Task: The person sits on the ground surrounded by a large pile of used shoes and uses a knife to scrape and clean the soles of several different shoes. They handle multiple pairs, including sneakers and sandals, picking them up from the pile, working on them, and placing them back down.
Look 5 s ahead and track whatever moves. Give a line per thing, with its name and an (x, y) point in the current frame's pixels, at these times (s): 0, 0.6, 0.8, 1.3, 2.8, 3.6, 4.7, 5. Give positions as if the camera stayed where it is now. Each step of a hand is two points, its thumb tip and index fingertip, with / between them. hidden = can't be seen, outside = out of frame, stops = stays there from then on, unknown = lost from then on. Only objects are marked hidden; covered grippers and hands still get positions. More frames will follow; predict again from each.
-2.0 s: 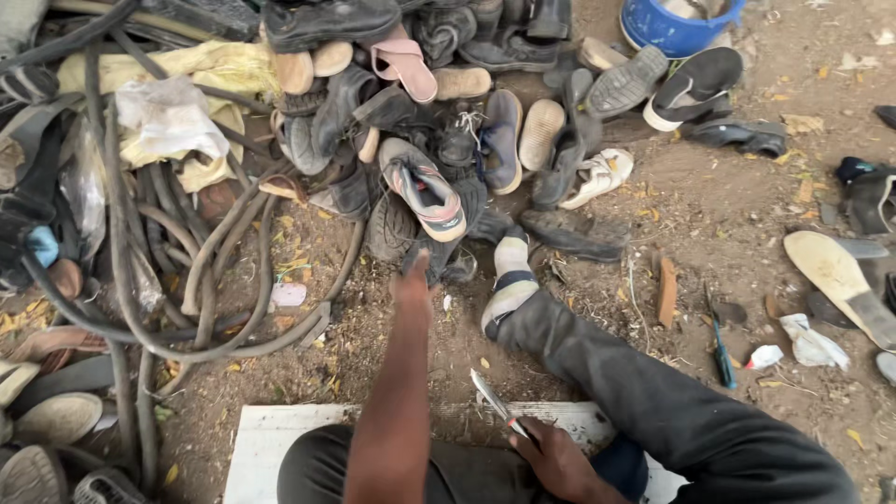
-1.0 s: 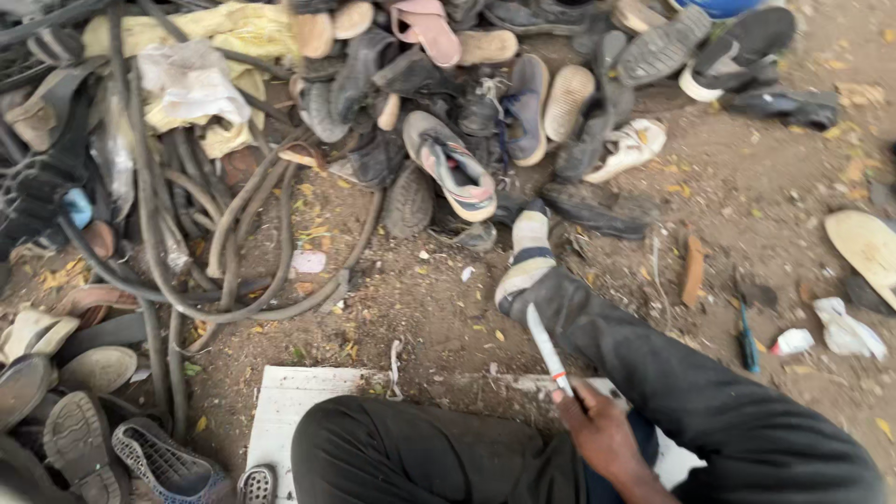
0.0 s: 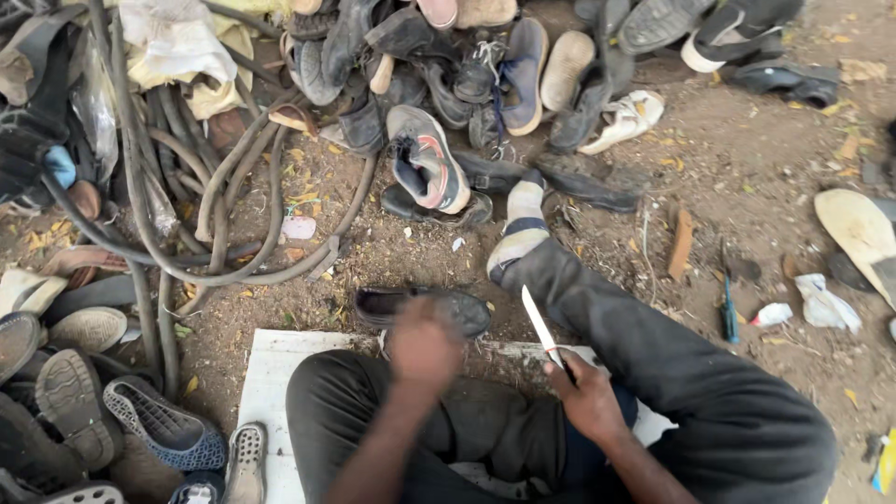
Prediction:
knife: (543, 332) (514, 341) (491, 313) (492, 325) (449, 369) (486, 393) (486, 362) (512, 370)
worn black shoe: (420, 309) (459, 292) (457, 295) (453, 297) (452, 299) (485, 318) (509, 315) (473, 316)
left hand: (457, 335)/(454, 315) (477, 309)/(464, 306) (474, 312)/(461, 309) (477, 312)/(463, 314) (448, 334)/(439, 326) (487, 315)/(482, 323) (479, 347)/(491, 323) (503, 342)/(504, 333)
right hand: (547, 366)/(551, 354) (524, 376)/(529, 359) (493, 330)/(499, 320) (495, 353)/(501, 336) (449, 385)/(454, 393) (485, 402)/(490, 393) (469, 361)/(463, 366) (503, 379)/(503, 392)

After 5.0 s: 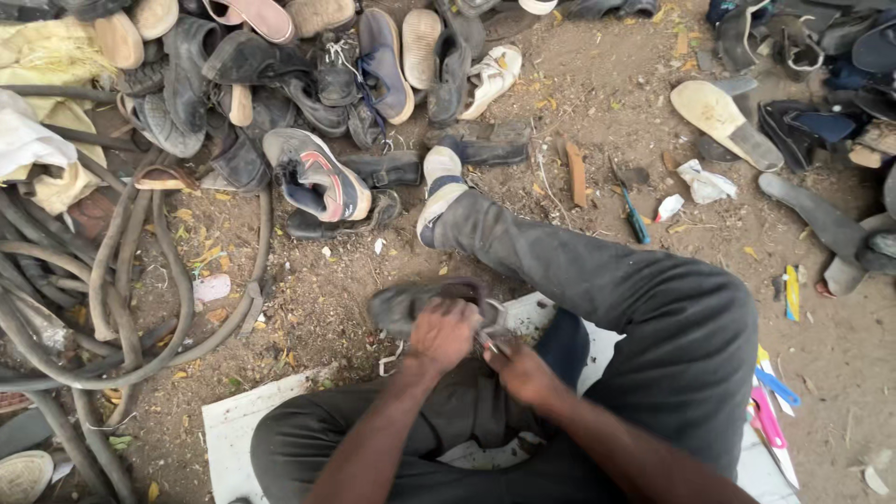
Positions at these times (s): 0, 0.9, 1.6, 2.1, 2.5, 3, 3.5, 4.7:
knife: (487, 342) (428, 347) (450, 295) (451, 314) (442, 334) (451, 346) (479, 311) (483, 355)
worn black shoe: (427, 305) (379, 290) (399, 296) (397, 302) (398, 301) (403, 290) (420, 266) (438, 284)
left hand: (469, 319)/(467, 310) (380, 267)/(379, 294) (433, 306)/(418, 307) (430, 300)/(421, 303) (418, 304)/(411, 307) (409, 334)/(396, 313) (445, 277)/(431, 276) (444, 282)/(447, 292)
right hand: (481, 353)/(487, 364) (430, 367)/(436, 363) (453, 310)/(463, 303) (454, 330)/(458, 326) (442, 351)/(449, 347) (459, 366)/(471, 364) (477, 322)/(483, 316) (478, 366)/(489, 362)

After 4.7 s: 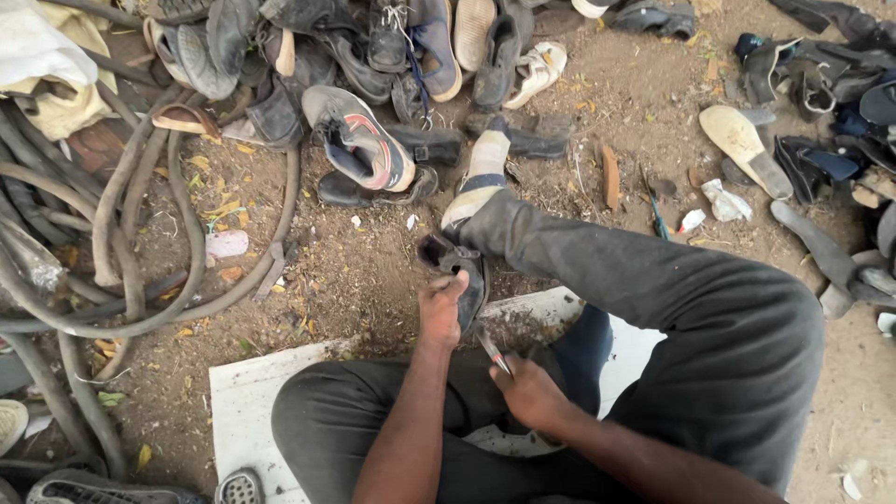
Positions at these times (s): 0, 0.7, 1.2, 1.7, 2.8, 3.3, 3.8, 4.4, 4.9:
knife: (493, 351) (475, 366) (483, 306) (459, 341) (469, 312) (480, 325) (472, 289) (474, 334) (493, 297)
worn black shoe: (458, 276) (460, 282) (439, 281) (413, 297) (417, 279) (438, 277) (429, 272) (337, 295) hidden
dark shoe sole: hidden hidden hidden hidden hidden hidden hidden (453, 294) (497, 225)
left hand: (465, 274)/(465, 284) (426, 267)/(442, 262) (433, 288)/(421, 298) (409, 309)/(394, 319) (429, 281)/(401, 272) (438, 288)/(415, 281) (456, 307)/(419, 263) (336, 280)/(320, 301) (522, 222)/(518, 217)
right hand: (488, 361)/(497, 359) (465, 385)/(470, 381) (484, 316)/(482, 300) (463, 349)/(454, 333) (483, 328)/(474, 308) (483, 344)/(481, 328) (484, 305)/(476, 279) (487, 345)/(474, 322) (502, 315)/(496, 298)

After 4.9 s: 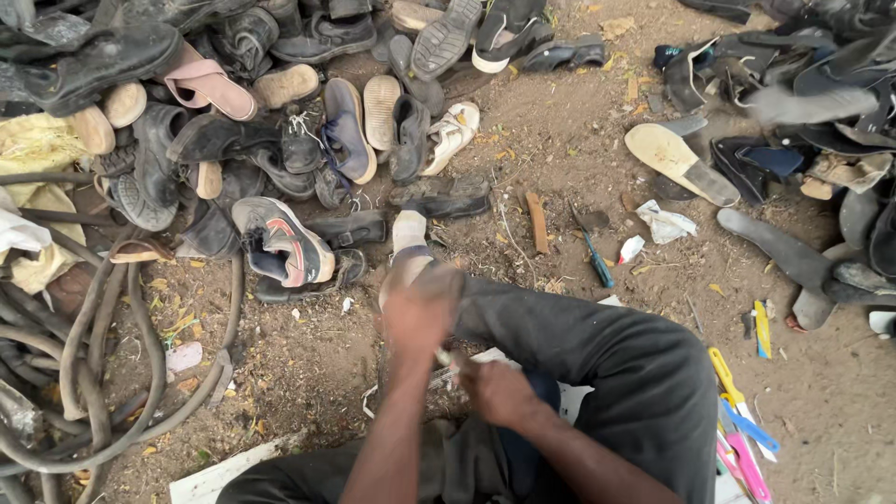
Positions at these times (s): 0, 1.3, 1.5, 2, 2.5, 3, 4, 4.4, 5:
knife: (448, 361) (435, 348) (441, 318) (430, 338) (408, 361) (409, 374) (406, 387) (412, 392) (404, 388)
grey sneaker with red stripes: (283, 242) (297, 265) (362, 360) (375, 331) (376, 330) (376, 344) stops
left hand: (453, 286)/(449, 281) (334, 297)/(322, 313) (353, 414)/(342, 400) (374, 367)/(371, 358) (389, 365)/(386, 358) (390, 379)/(389, 372) (383, 384)/(376, 385) stops
right hand: (457, 380)/(452, 361) (455, 374)/(454, 353) (451, 347)/(456, 325) (458, 381)/(461, 358) (432, 384)/(432, 360) (434, 399)/(427, 366) (430, 407)/(419, 378) (434, 411)/(424, 380) (412, 406)/(420, 405)

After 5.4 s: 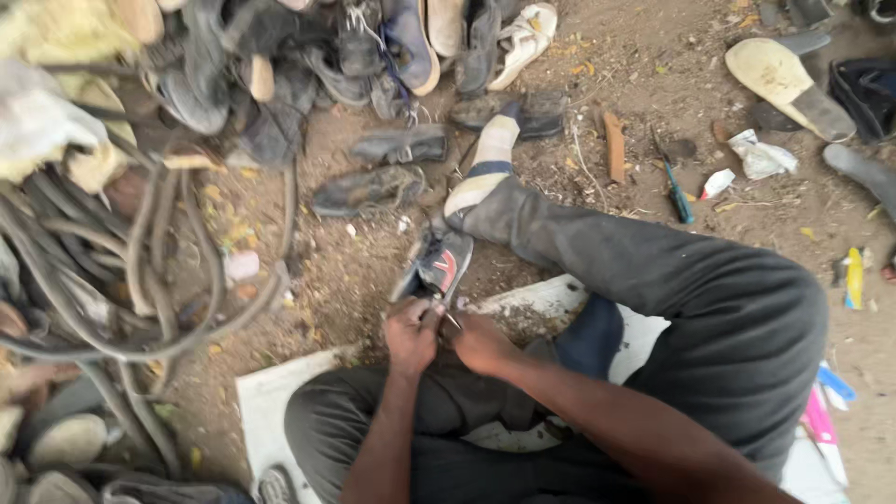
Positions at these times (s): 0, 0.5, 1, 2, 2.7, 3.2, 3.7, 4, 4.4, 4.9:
knife: (452, 321) (481, 368) (521, 342) (547, 299) (525, 317) (504, 315) (503, 322) (505, 307) (466, 279) (464, 336)
grey sneaker with red stripes: (437, 265) (451, 279) (458, 287) (471, 262) (477, 263) (475, 264) (479, 260) (447, 274) (411, 282) (407, 291)
left hand: (442, 305)/(435, 307) (453, 309)/(455, 310) (445, 323)/(450, 325) (512, 284)/(494, 278) (514, 288)/(505, 278) (491, 263)/(474, 247) (479, 292)/(483, 269) (476, 296)/(471, 289) (454, 266)/(442, 272) (433, 268)/(429, 270)
right hand: (457, 333)/(457, 333) (472, 368)/(472, 362) (530, 378)/(529, 351) (558, 327)/(556, 329) (521, 338)/(529, 333) (503, 328)/(509, 320) (491, 328)/(494, 328) (499, 314)/(507, 313) (459, 287)/(466, 291) (457, 327)/(463, 320)

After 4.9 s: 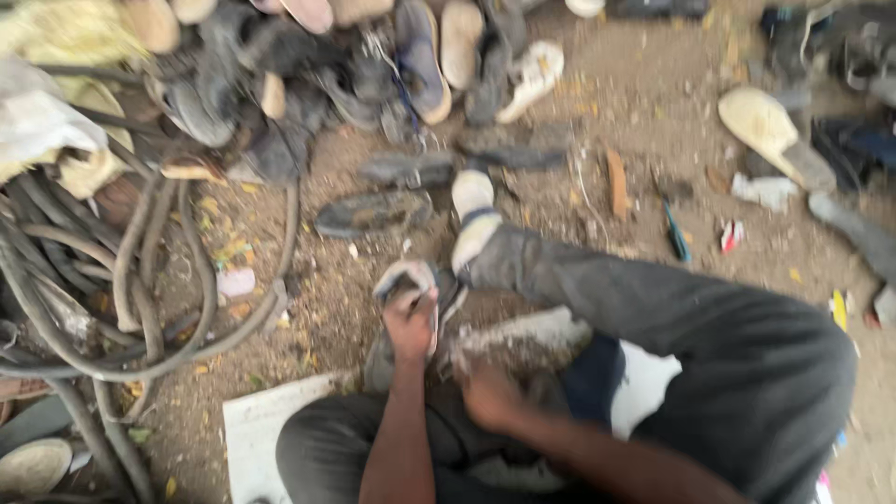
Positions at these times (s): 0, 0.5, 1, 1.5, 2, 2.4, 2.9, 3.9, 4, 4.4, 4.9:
knife: (461, 363) (468, 353) (475, 339) (470, 354) (467, 387) (470, 353) (494, 370) (479, 360) (491, 373) (473, 365) (441, 274)
grey sneaker with red stripes: (407, 315) (409, 313) (422, 308) (425, 310) (419, 314) (429, 288) (437, 273) (433, 300) (431, 297) (420, 301) (419, 318)
left hand: (434, 292)/(430, 295) (424, 270)/(423, 281) (446, 305)/(429, 300) (438, 312)/(428, 296) (422, 308)/(417, 300) (455, 313)/(417, 300) (462, 292)/(435, 293) (440, 314)/(421, 293) (421, 312)/(414, 301) (435, 273)/(408, 253) (438, 296)/(412, 283)
right hand: (454, 354)/(460, 346) (468, 372)/(476, 375) (478, 360)/(486, 352) (473, 365)/(475, 361) (472, 410)/(482, 411) (466, 360)/(473, 362) (495, 382)/(502, 383) (481, 381)/(485, 371) (490, 388)/(493, 377) (477, 397)/(480, 354) (455, 295)/(445, 273)

